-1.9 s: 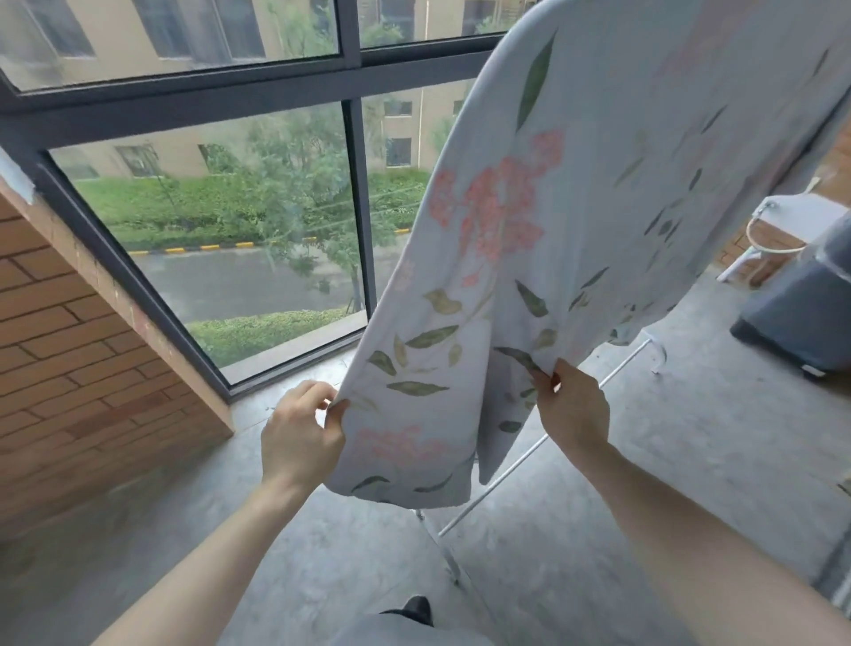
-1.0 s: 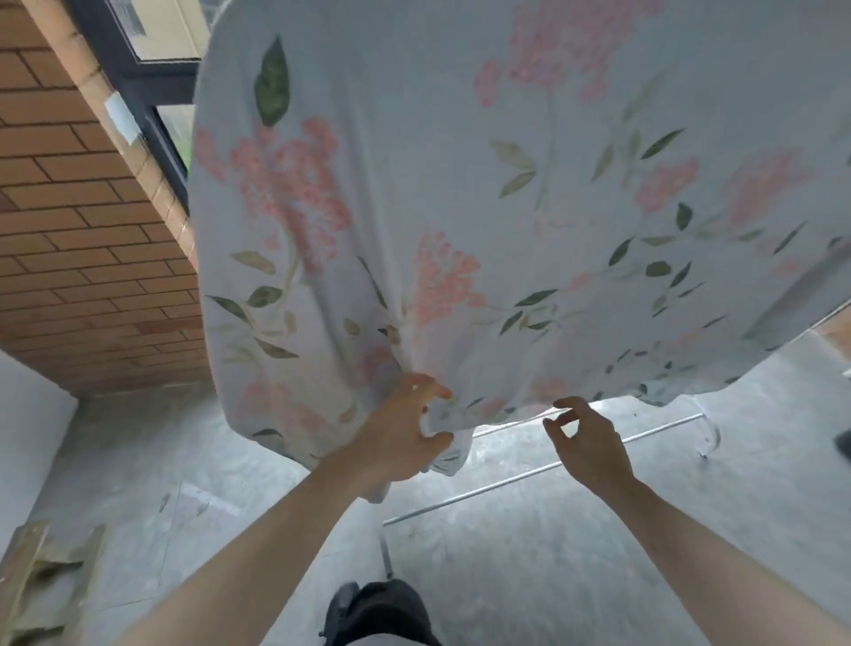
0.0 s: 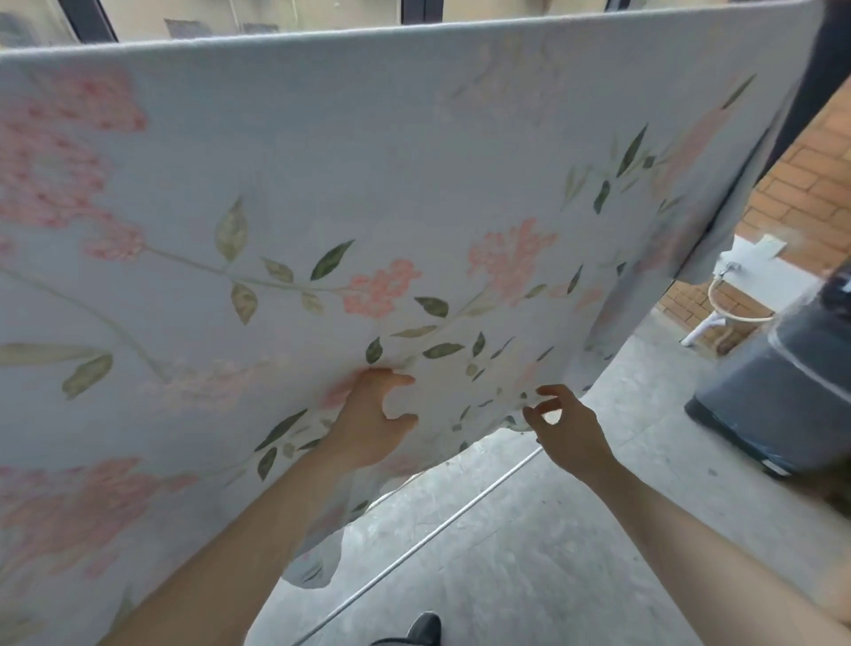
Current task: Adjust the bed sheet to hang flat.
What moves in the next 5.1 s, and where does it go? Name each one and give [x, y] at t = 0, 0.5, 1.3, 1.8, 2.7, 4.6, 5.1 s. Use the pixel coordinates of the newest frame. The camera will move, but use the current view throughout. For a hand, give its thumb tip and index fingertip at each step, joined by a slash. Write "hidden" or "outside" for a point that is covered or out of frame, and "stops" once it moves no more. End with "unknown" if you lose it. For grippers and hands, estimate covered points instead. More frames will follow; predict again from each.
floral bed sheet: [346, 266] [346, 266] [346, 266] [662, 184] [723, 162] [652, 205] [688, 192]
left hand: [410, 420]/[408, 383] [542, 324]/[539, 293] [739, 192]/[739, 159] [846, 23]/outside [825, 8]/[777, 39] unknown
right hand: [522, 411]/[533, 396] [629, 346]/[639, 339] [773, 201]/[769, 200] [838, 70]/[841, 56] [811, 48]/[807, 67] [815, 66]/[804, 81] unknown

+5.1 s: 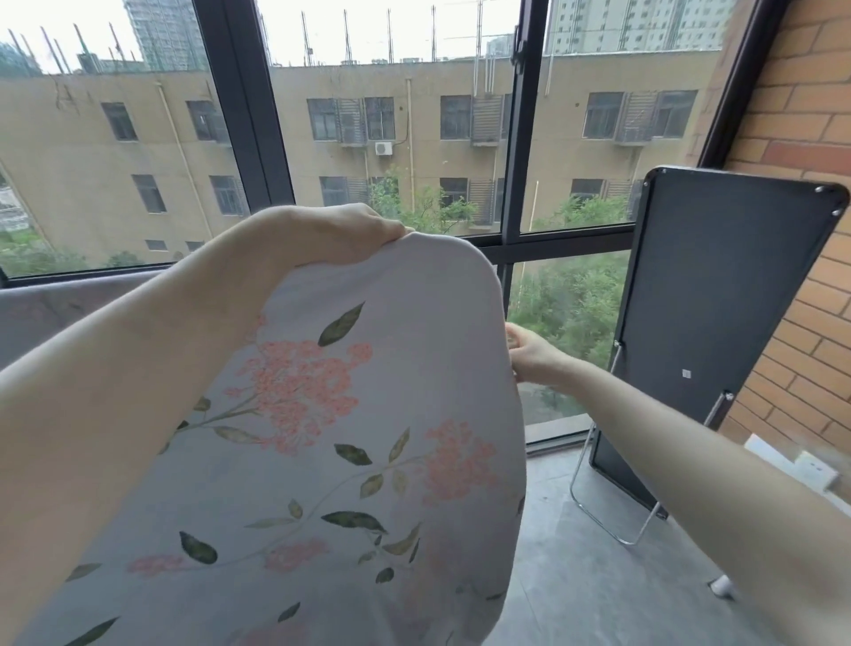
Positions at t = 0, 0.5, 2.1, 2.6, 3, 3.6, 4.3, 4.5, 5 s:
floral bed sheet: [288, 468] [266, 475] [263, 472] [221, 501] [231, 509] [268, 496] [259, 486] [253, 493] [202, 506]

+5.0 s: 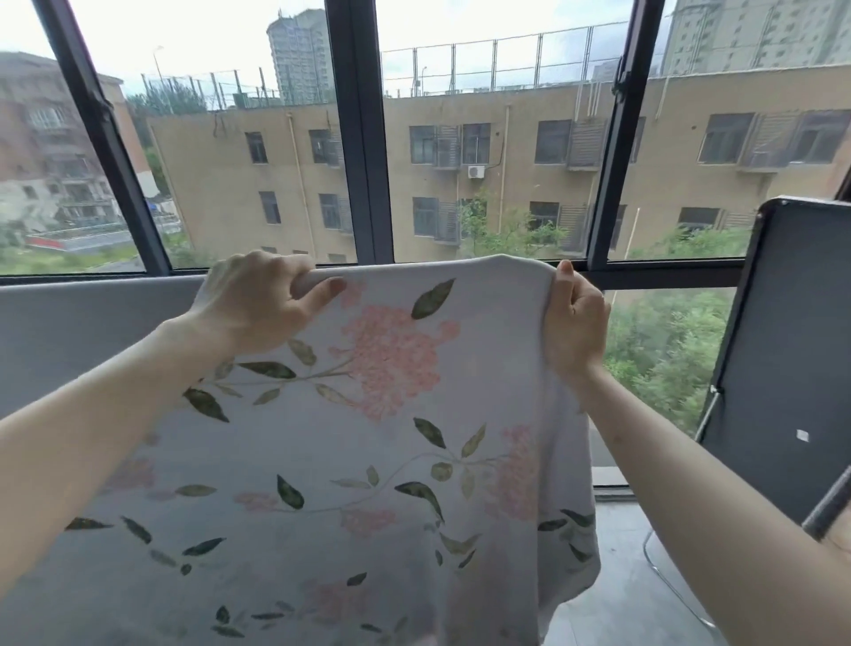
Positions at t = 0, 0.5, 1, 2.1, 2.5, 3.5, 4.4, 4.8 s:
floral bed sheet: [293, 459] [228, 466] [94, 498] outside outside outside outside outside
left hand: [333, 278]/[291, 297] [317, 278]/[284, 295] [10, 331]/[4, 275] outside outside outside outside outside
right hand: [567, 263]/[554, 308] [434, 261]/[421, 241] [196, 291]/[202, 269] outside outside outside outside outside

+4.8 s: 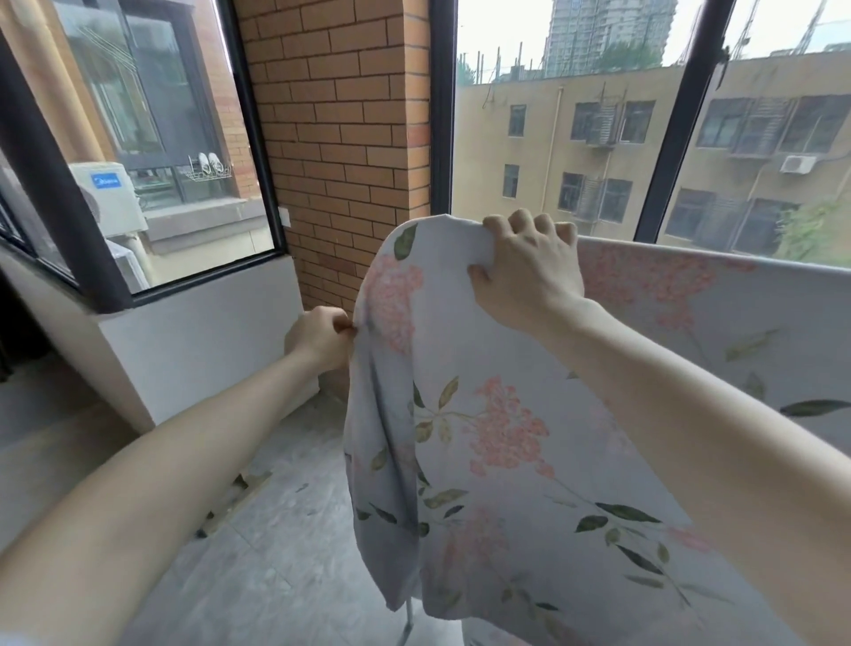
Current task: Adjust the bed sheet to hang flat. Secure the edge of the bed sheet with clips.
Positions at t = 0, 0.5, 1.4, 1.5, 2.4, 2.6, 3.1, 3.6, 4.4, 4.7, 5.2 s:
floral bed sheet: [598, 446] [598, 449] [620, 457] [633, 460] [685, 491] [686, 501] [708, 507] [736, 487] outside stops
left hand: [354, 329]/[358, 337] [350, 311]/[354, 314] [432, 226]/[425, 244] [440, 227]/[432, 244] [641, 291]/[617, 257] [638, 289]/[611, 262] [638, 290]/[605, 268] outside unknown
right hand: [474, 261]/[489, 226] [479, 262]/[503, 229] [620, 242]/[634, 265] [654, 254]/[667, 266] [783, 287]/[810, 274] [833, 298]/outside outside outside unknown

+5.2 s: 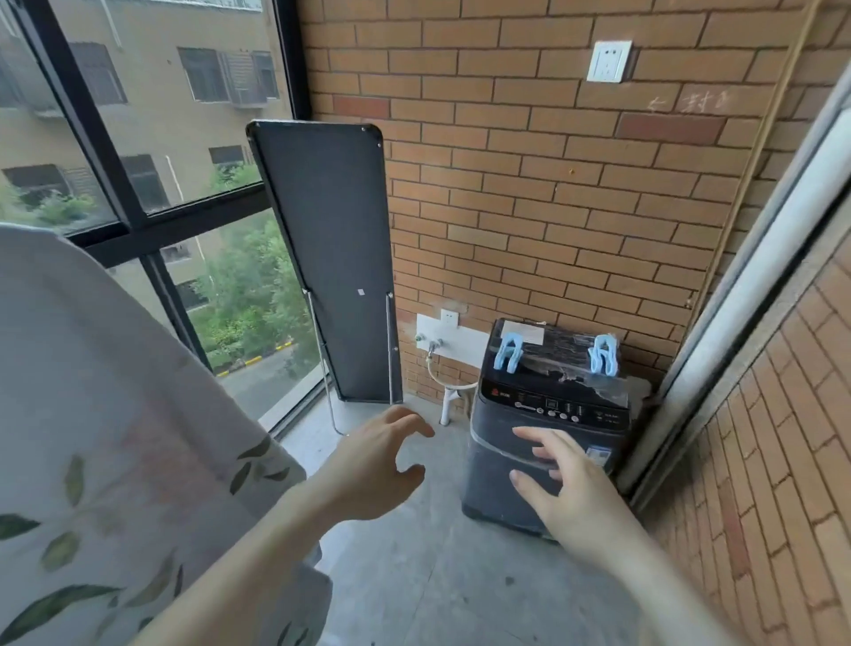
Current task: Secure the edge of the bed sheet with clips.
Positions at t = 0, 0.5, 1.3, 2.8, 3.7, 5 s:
light blue plastic clip: [508, 352] [508, 352] [508, 352] [523, 360] [450, 378] [190, 497]
light blue plastic clip: [604, 354] [604, 354] [604, 354] [607, 350] [513, 321] [314, 309]
left hand: [424, 459]/[435, 430] [479, 377]/[480, 361] [463, 331]/[464, 325] [549, 315]/[534, 309] [479, 327]/[458, 321] [296, 399]/[206, 371]
right hand: [514, 472]/[511, 432] [552, 368]/[546, 350] [526, 329]/[530, 322] [602, 334]/[605, 322] [518, 320]/[512, 303] [339, 300]/[311, 269]

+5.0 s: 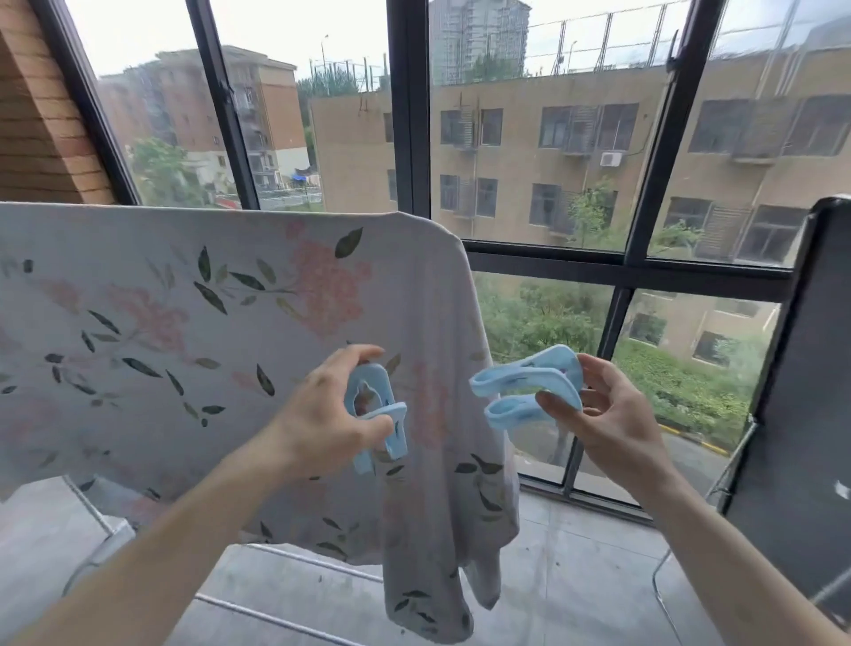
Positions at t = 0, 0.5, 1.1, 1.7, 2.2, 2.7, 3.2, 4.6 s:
light blue plastic clip: [376, 416] [398, 278] [388, 269] [392, 270] [398, 272] [372, 353] [246, 428] outside
light blue plastic clip: [529, 386] [528, 285] [505, 276] [489, 289] [490, 302] [498, 309] [498, 309] hidden
left hand: [390, 412]/[385, 347] [406, 268]/[417, 207] [399, 258]/[415, 203] [398, 256]/[411, 206] [402, 262]/[415, 207] [385, 358]/[370, 280] [266, 406]/[240, 359] outside
right hand: [540, 396]/[567, 353] [542, 288]/[563, 269] [519, 277]/[535, 268] [502, 282]/[522, 281] [497, 310]/[516, 279] [477, 330]/[482, 304] [337, 395]/[330, 371] outside

